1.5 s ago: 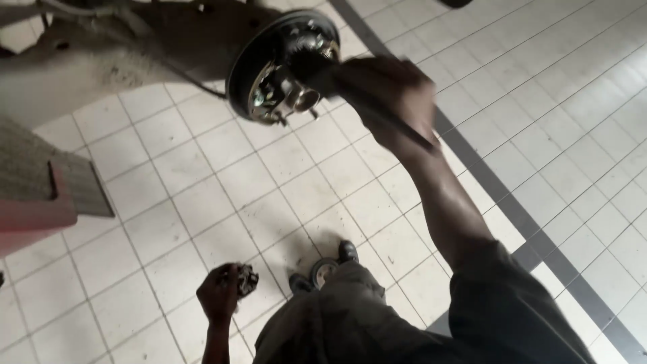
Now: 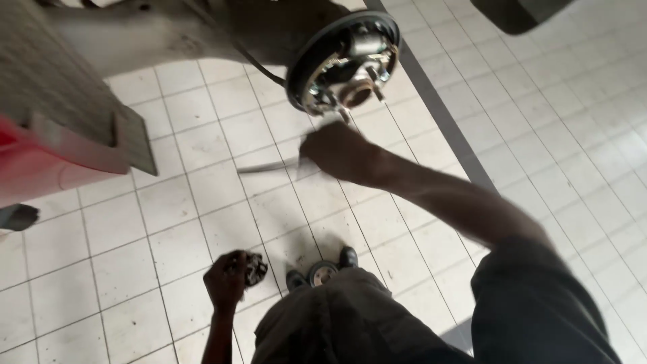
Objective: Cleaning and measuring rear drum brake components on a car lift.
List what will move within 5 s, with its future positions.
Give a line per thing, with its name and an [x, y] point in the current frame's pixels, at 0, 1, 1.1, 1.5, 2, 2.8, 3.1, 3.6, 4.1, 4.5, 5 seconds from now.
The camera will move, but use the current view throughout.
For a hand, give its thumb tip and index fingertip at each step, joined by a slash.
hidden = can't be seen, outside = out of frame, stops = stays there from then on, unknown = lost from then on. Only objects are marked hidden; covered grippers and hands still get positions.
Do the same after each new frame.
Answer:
dark-handled cleaning brush: [295, 164] outside outside hidden hidden hidden hidden hidden hidden hidden hidden
dirty grey-white rag: [254, 269] [212, 347] [213, 343] [193, 280] [363, 219] [441, 90] [392, 35] [379, 47] [375, 45] [379, 54] [377, 45]
left hand: [243, 254]/[238, 251] [188, 347]/[188, 345] [188, 343]/[189, 340] [166, 328]/[190, 283] [350, 219]/[351, 202] [378, 80]/[384, 69] [360, 35]/[371, 8] [352, 38]/[349, 33] [349, 38]/[348, 22] [349, 40]/[348, 38] [350, 44]/[347, 34]
right hand: [309, 171]/[307, 171] outside outside [202, 298]/[193, 259] [355, 232]/[359, 188] [427, 98]/[423, 76] [389, 29]/[384, 18] [381, 54]/[365, 30] [370, 54]/[369, 24] [373, 43]/[366, 39] [381, 49]/[365, 29]

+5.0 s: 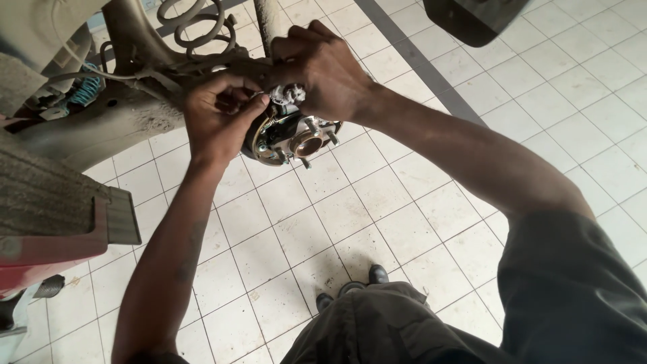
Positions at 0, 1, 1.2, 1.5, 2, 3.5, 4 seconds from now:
dirty grey-white rag: [289, 95] [309, 72] [326, 71] [373, 81] [359, 121] [336, 228] [308, 243]
left hand: [264, 99]/[255, 92] [291, 134]/[278, 83] [306, 127]/[291, 77] [339, 103]/[330, 70] [268, 78]/[308, 50] [256, 131]/[248, 108] [302, 242]/[291, 228]
right hand: [294, 98]/[264, 88] [315, 83]/[283, 81] [327, 81]/[301, 80] [358, 80]/[341, 69] [351, 128]/[346, 96] [323, 221]/[312, 218] [321, 257]/[311, 247]

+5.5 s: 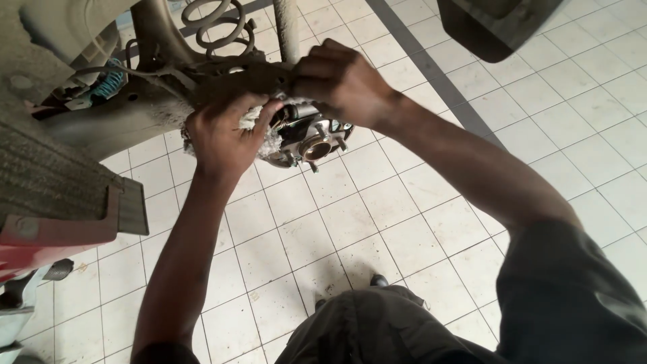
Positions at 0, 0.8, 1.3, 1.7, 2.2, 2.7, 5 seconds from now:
dirty grey-white rag: [258, 126] [255, 111] [260, 115] [251, 114] [258, 139] [244, 143] [369, 227]
left hand: [279, 105]/[271, 107] [283, 103]/[267, 97] [276, 89]/[272, 86] [265, 104]/[280, 85] [282, 137]/[286, 81] [267, 137]/[262, 96] [348, 209]/[351, 209]
right hand: [311, 95]/[297, 95] [297, 101]/[286, 90] [303, 91]/[290, 88] [305, 90]/[297, 81] [321, 86]/[301, 66] [322, 53]/[313, 80] [318, 55]/[318, 64]

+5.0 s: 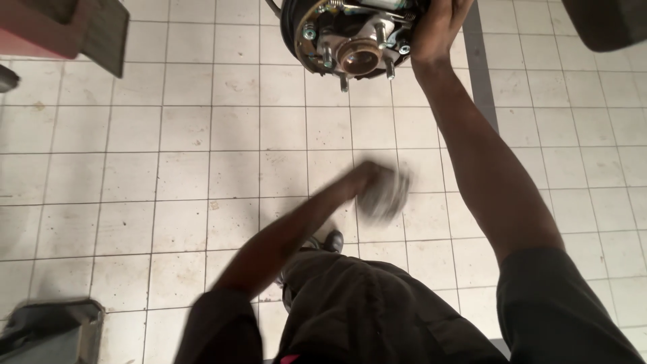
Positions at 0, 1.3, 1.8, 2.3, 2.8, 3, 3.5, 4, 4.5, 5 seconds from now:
dirty grey-white rag: [384, 194] [361, 155] outside outside [388, 14] [395, 22] [399, 33] [366, 66] [345, 84] [333, 102]
left hand: [373, 168]/[375, 170] [296, 131]/[300, 119] outside [337, 20]/outside [336, 45]/outside [336, 54]/outside [343, 50]/outside [349, 26]/outside [349, 22]/outside [352, 38]/outside
right hand: outside [344, 142]/[329, 114] outside [379, 1]/outside [392, 22]/[379, 1] [395, 28]/[388, 0] [394, 34]/[394, 2] [369, 61]/[378, 30] [350, 64]/[369, 49] [339, 71]/[348, 60]

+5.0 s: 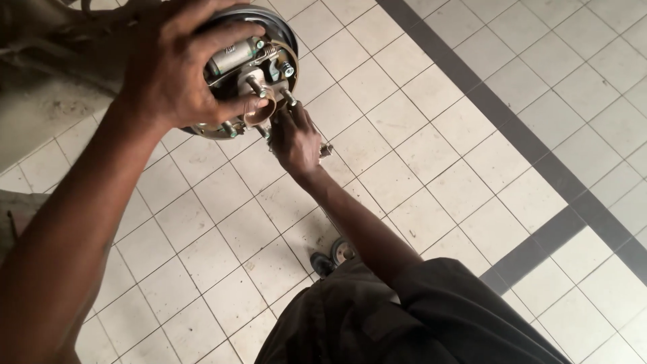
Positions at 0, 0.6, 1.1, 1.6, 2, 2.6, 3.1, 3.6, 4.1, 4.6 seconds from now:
dirty grey-white rag: [288, 150] [291, 160] [286, 180] [263, 152] [263, 172] [256, 154] [268, 172] [262, 254] [148, 134] [140, 86]
left hand: [269, 110]/[250, 36] [257, 98]/[250, 43] [256, 100]/[245, 36] [264, 103]/[252, 46] [258, 99]/[248, 42] [257, 107]/[253, 47] [207, 89]/[207, 66] [249, 235]/[260, 236] [179, 129]/[160, 108] [164, 76]/[139, 83]
right hand: [275, 122]/[276, 108] [264, 139]/[266, 120] [265, 146]/[255, 143] [259, 134]/[261, 118] [256, 142]/[252, 133] [266, 133]/[273, 116] [255, 153]/[252, 151] [259, 261]/[245, 228] [207, 114]/[181, 110] [199, 71]/[166, 67]

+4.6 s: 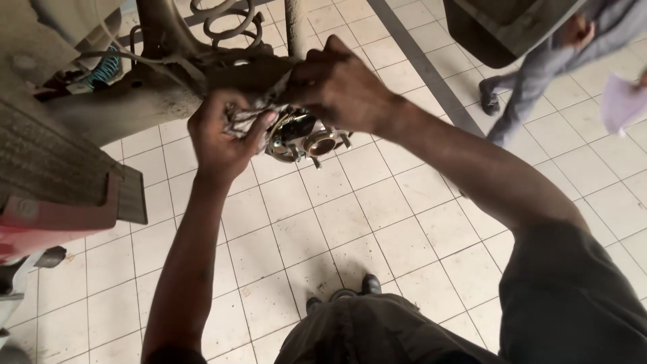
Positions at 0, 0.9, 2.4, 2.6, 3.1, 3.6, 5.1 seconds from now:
dirty grey-white rag: [253, 113] [265, 105] [246, 135] [239, 156] [304, 181] [303, 190] [328, 239]
left hand: [271, 110]/[252, 110] [279, 98]/[265, 106] [245, 132]/[233, 150] [239, 151]/[238, 164] [276, 170]/[270, 162] [267, 177]/[264, 163] [312, 242]/[300, 224]
right hand: [298, 111]/[278, 105] [317, 114]/[298, 97] [332, 86]/[328, 98] [336, 83]/[333, 101] [335, 78]/[332, 99] [336, 84]/[330, 97] [330, 247]/[329, 230]

